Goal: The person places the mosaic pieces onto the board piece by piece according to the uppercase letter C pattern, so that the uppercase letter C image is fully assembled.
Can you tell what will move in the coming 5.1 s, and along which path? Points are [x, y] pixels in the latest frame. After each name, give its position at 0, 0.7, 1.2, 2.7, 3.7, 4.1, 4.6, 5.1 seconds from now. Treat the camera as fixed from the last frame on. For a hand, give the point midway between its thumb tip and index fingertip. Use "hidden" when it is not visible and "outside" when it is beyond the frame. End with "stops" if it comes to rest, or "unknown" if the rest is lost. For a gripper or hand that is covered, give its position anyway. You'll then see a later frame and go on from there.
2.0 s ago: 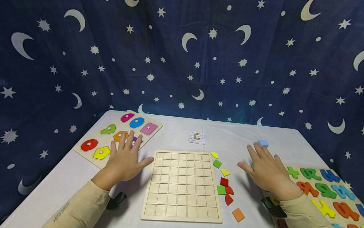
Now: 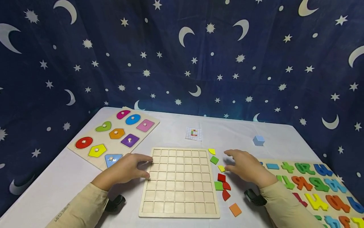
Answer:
yellow quarter-circle tile: [222, 168] [221, 168] [221, 167] [209, 155] [197, 153] [196, 155] stops
right hand: [227, 162] [222, 167] [221, 168] [209, 155] [198, 153] [196, 155] stops

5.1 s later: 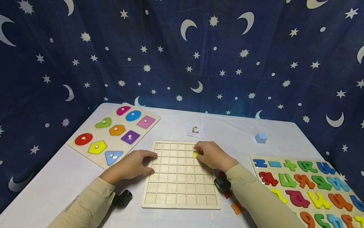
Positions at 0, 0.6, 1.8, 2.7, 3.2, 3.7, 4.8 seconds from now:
red square tile: [222, 175] [222, 175] [222, 175] [223, 175] [223, 173] [222, 170] [204, 157]
right hand: [197, 154] [206, 152] [223, 168] [226, 177] [225, 175] [224, 172] [206, 158]

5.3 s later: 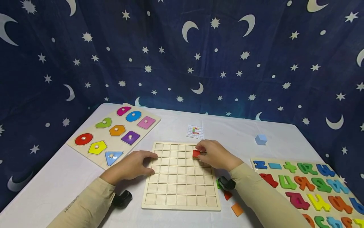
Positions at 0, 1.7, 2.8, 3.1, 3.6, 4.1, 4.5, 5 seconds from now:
red square tile: [196, 154] [187, 149] [182, 154] stops
right hand: [199, 154] [189, 149] [184, 154] [184, 154] [184, 154] [191, 148] [195, 149] [198, 152]

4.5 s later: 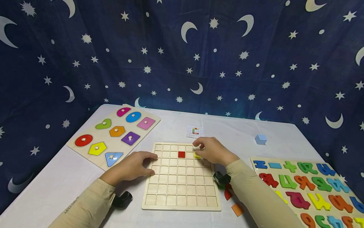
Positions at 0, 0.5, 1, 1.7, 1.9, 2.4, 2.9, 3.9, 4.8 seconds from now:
yellow quarter-circle tile: [197, 156] [197, 156] [196, 156] [196, 155] [196, 155] [196, 154] [195, 154] [190, 155] [189, 155]
right hand: [195, 150] [198, 153] [198, 156] [198, 155] [198, 155] [197, 156] [197, 155] [190, 156] [194, 154]

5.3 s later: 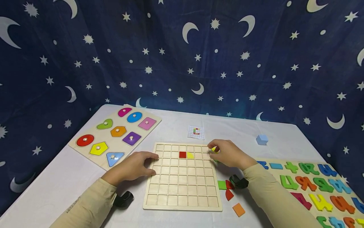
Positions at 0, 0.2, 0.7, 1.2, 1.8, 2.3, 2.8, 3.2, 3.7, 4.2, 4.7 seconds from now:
yellow quarter-circle tile: [214, 149] [214, 149] [215, 150] [214, 151] [214, 152] [214, 152] [212, 150] [199, 150] [184, 151] [176, 154] [175, 155]
right hand: [210, 153] [215, 153] [217, 151] [216, 150] [216, 152] [217, 153] [215, 150] [202, 150] [186, 151] [178, 154] [177, 155]

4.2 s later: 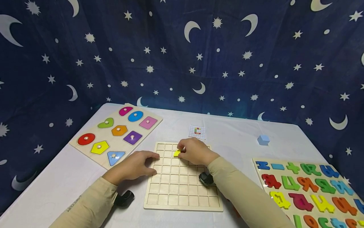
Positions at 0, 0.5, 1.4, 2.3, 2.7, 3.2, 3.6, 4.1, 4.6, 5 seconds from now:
right hand: [179, 154] [178, 155] [178, 155] [206, 148] [218, 151] [221, 158] [220, 160] [221, 159] stops

